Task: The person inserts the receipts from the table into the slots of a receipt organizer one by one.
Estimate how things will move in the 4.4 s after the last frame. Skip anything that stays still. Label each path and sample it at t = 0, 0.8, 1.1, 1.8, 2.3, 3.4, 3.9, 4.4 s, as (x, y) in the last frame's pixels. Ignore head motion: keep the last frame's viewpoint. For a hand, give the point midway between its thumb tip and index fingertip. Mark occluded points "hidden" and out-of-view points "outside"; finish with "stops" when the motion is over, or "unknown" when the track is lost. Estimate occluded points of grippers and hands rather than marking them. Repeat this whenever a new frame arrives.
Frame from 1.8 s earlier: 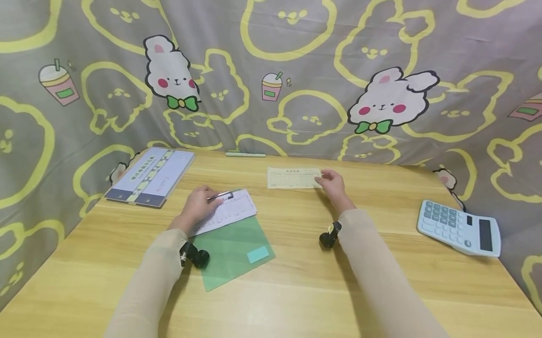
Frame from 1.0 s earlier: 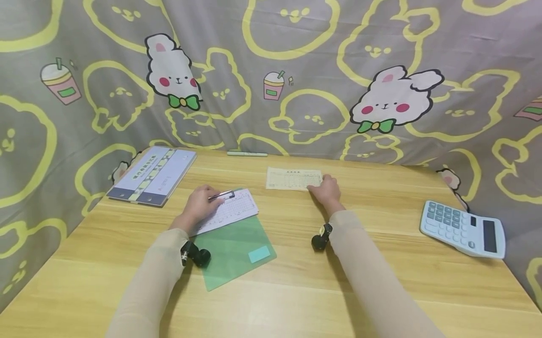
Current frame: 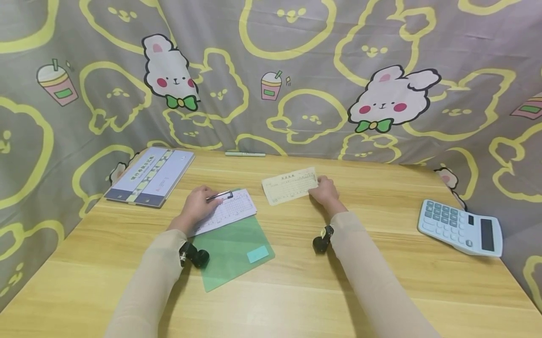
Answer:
pale yellow receipt: (290, 186) (281, 195) (281, 195) (282, 191) (290, 191) (290, 187) (262, 185) (234, 207)
right hand: (316, 184) (312, 185) (306, 182) (307, 189) (317, 183) (316, 190) (290, 183) (261, 200)

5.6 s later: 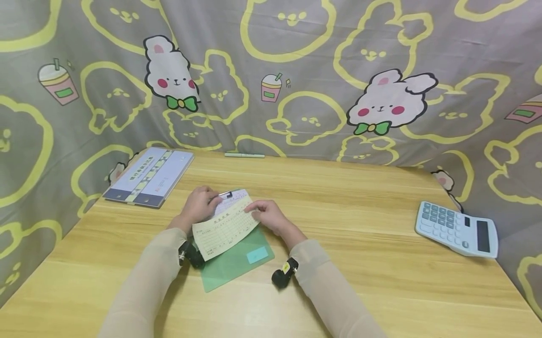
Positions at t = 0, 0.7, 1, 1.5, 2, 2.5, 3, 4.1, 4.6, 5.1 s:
pale yellow receipt: (226, 230) (224, 229) (224, 231) (225, 222) (225, 221) (225, 221) (225, 221) (223, 212) stops

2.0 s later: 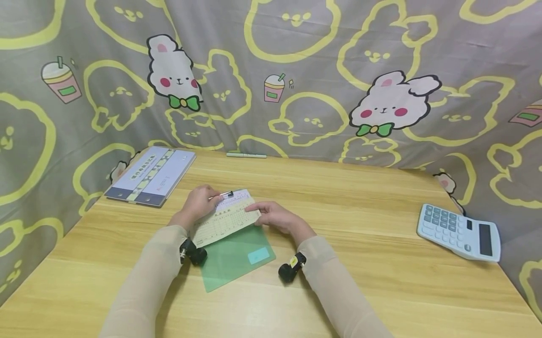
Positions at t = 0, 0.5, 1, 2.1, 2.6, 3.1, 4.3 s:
pale yellow receipt: (227, 222) (227, 221) (226, 221) (225, 212) stops
right hand: (250, 219) (249, 221) (249, 218) (247, 211) stops

